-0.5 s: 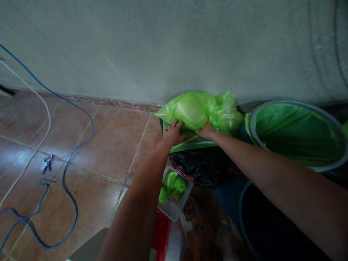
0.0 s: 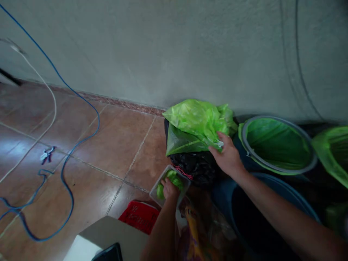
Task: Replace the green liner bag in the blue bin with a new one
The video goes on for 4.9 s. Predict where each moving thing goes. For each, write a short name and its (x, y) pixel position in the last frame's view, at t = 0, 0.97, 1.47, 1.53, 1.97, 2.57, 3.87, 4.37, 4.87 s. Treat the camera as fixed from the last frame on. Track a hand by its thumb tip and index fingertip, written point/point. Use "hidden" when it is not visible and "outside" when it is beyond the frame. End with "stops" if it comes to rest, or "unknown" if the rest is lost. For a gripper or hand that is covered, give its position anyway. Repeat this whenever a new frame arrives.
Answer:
tied full green bag: (198, 120) (218, 116) stops
empty green liner bag: (196, 187) hidden outside outside outside outside outside outside outside

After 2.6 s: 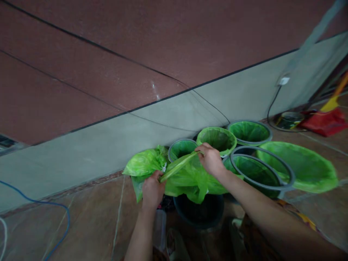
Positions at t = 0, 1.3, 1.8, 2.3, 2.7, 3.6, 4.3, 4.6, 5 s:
empty green liner bag: (189, 178) (178, 192) (193, 191) (195, 192) (193, 196) (193, 188) (198, 200) (199, 196) (201, 205)
left hand: (163, 180)/(163, 177) (168, 177)/(168, 172) (175, 182)/(175, 175) (159, 179)/(162, 176) (174, 179)/(176, 181) (161, 178)/(163, 176) (176, 179)/(179, 178) (170, 180)/(170, 182) (168, 184)/(168, 184)
right hand: (200, 153)/(194, 153) (180, 178)/(177, 173) (194, 163)/(190, 163) (204, 166)/(201, 166) (185, 189)/(177, 171) (191, 166)/(196, 172) (182, 177)/(179, 178) unknown

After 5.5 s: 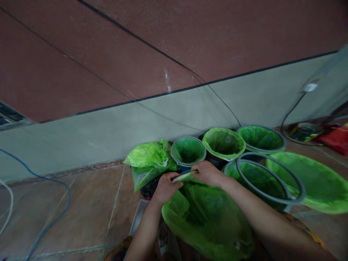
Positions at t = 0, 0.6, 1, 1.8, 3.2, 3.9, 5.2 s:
empty green liner bag: (208, 216) (208, 208) (204, 205) (205, 203) (199, 206) (202, 203) (197, 198)
left hand: (182, 184)/(184, 180) (169, 176)/(171, 177) (172, 174)/(173, 175) (173, 171)/(173, 174) (173, 177)/(177, 175) (176, 184)/(170, 165) (172, 172)/(172, 167)
right hand: (192, 176)/(192, 177) (208, 156)/(208, 159) (201, 173)/(195, 154) (201, 163)/(201, 167) (197, 177)/(193, 160) (195, 166)/(192, 167) (203, 163)/(202, 164)

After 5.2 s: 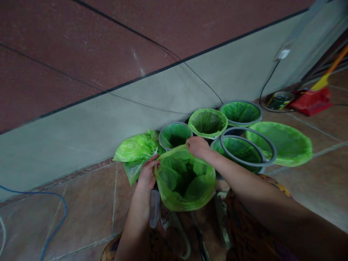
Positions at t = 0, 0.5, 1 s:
left hand: (158, 161)/(159, 155) (161, 162)/(158, 158) (159, 167)/(160, 163)

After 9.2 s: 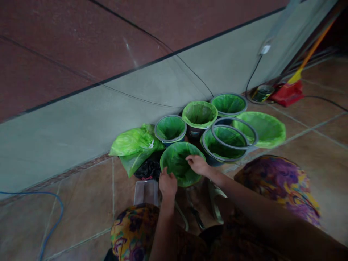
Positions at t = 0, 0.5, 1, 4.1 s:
left hand: (171, 174)/(168, 168) (171, 181)/(175, 180) (170, 179)/(170, 179) (167, 171)/(167, 168)
right hand: (188, 163)/(185, 162) (188, 184)/(184, 184) (190, 186)/(187, 184) unknown

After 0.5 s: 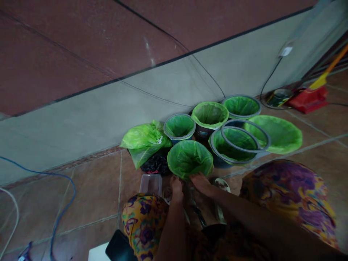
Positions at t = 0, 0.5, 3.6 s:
left hand: (177, 176)/(180, 176) (176, 174)/(175, 174) (174, 165)/(174, 163)

